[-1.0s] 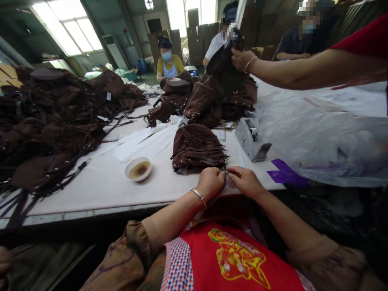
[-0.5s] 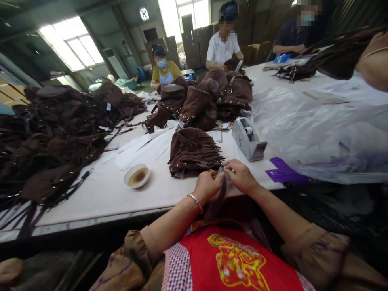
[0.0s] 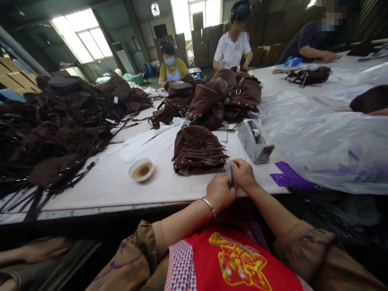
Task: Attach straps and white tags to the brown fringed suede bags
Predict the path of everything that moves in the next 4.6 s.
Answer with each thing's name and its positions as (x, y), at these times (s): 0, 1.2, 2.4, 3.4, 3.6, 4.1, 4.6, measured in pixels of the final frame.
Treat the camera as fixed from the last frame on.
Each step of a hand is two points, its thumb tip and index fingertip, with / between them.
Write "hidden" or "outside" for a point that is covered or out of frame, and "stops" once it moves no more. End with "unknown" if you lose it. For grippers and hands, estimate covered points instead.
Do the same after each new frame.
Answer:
tissue-wrapped bag strap: (230, 174) (212, 180) (194, 186) (205, 183) (205, 182) (205, 180) (209, 182)
left hand: (232, 188)/(229, 187) (208, 192)/(207, 181) (196, 189)/(194, 189) (199, 183)/(199, 185) (199, 180)/(200, 183) (200, 181)/(204, 181) (204, 183)/(205, 185)
right hand: (232, 162)/(231, 164) (218, 184)/(216, 185) (201, 196)/(201, 198) (209, 186)/(211, 188) (207, 192)/(208, 188) (207, 190)/(207, 192) (218, 187)/(212, 185)

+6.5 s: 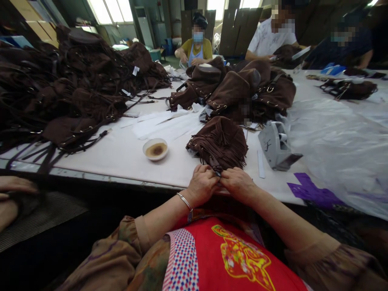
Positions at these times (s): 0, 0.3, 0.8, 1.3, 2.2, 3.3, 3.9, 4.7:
tissue-wrapped bag strap: (218, 175) (218, 173) (219, 174) (221, 176) (216, 175) (227, 165) (229, 171) (225, 173)
narrow white paper strip: hidden hidden (264, 160) (262, 159) (262, 164) (241, 185) (237, 182) (220, 166)
left hand: (220, 185)/(218, 182) (220, 185)/(218, 185) (221, 182)/(219, 184) (221, 182)/(220, 182) (217, 179)/(214, 179) (231, 162)/(225, 168) (237, 169)/(227, 171) (230, 172)/(220, 178)
right hand: (220, 184)/(223, 185) (220, 183)/(223, 184) (225, 183)/(226, 182) (256, 165)/(261, 167) (265, 166)/(264, 168) (243, 195)/(244, 204) (236, 187)/(236, 197) (228, 181)/(226, 181)

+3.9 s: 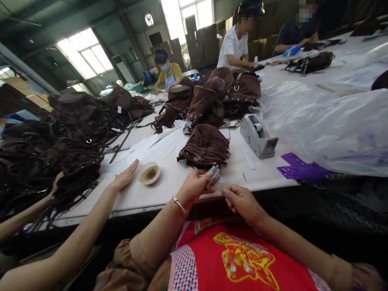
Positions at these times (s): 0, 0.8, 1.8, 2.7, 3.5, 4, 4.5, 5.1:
tissue-wrapped bag strap: (212, 175) (210, 179) (209, 186) (208, 187) (205, 189) (209, 183) (212, 180) (211, 179)
narrow white paper strip: (217, 185) (202, 174) (208, 183) (205, 186) (201, 187) (207, 182) (214, 178) (212, 177)
left hand: (216, 172)/(212, 176) (213, 177)/(208, 185) (213, 187)/(212, 188) (211, 187)/(211, 192) (209, 189)/(209, 195) (210, 184)/(209, 193) (214, 180)/(214, 187) (213, 180)/(214, 186)
right hand: (222, 190)/(227, 198) (214, 185)/(216, 186) (211, 180)/(212, 180) (208, 184)/(207, 184) (213, 190)/(205, 189) (228, 179)/(220, 174) (264, 127)/(268, 134) (272, 146)/(271, 150)

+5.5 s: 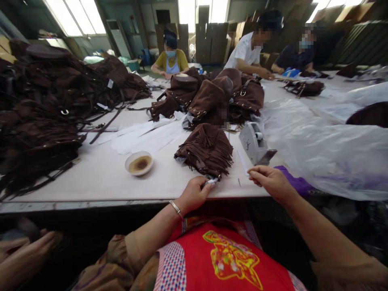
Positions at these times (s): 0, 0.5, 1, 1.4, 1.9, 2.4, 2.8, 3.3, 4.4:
brown fringed suede bag: (206, 150) (206, 150) (206, 150) (206, 150) (206, 150) (206, 150) (206, 150) (200, 144) (203, 145)
tissue-wrapped bag strap: (210, 183) (202, 191) (200, 188) (203, 189) (205, 192) (203, 193) (201, 194) hidden (219, 175)
piece of clear tape: (245, 167) (211, 186) hidden hidden hidden hidden hidden hidden hidden
left hand: (212, 184)/(211, 191) (211, 190)/(210, 191) (209, 190)/(210, 190) (209, 187)/(208, 185) (210, 183)/(208, 186) (216, 186)/(214, 188) (214, 191)/(215, 185) (209, 169)/(210, 176) (209, 166)/(212, 169)
right hand: (250, 173)/(247, 174) (212, 186)/(216, 194) (210, 185)/(218, 194) (211, 188)/(213, 192) (213, 184)/(214, 189) (212, 189)/(216, 192) (219, 181)/(222, 184) (213, 163)/(217, 164) (206, 177)/(207, 182)

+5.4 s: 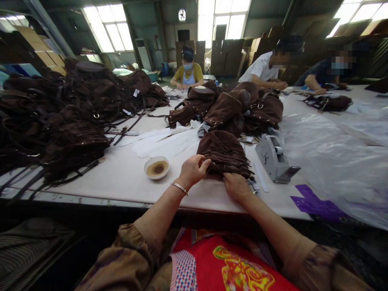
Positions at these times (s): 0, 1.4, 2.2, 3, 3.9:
left hand: (210, 163)/(208, 164) (199, 162)/(200, 161) (196, 162)/(197, 162) (210, 173)/(213, 168) (224, 178)/(228, 184)

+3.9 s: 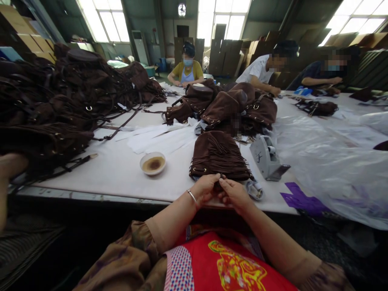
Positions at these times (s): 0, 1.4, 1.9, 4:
left hand: (220, 175)/(224, 181) (193, 158)/(192, 156) (224, 176)/(230, 183) (231, 180)/(227, 181)
right hand: (220, 181)/(220, 188) (221, 181)/(221, 188) (223, 182)/(222, 186) (353, 219)/(342, 218)

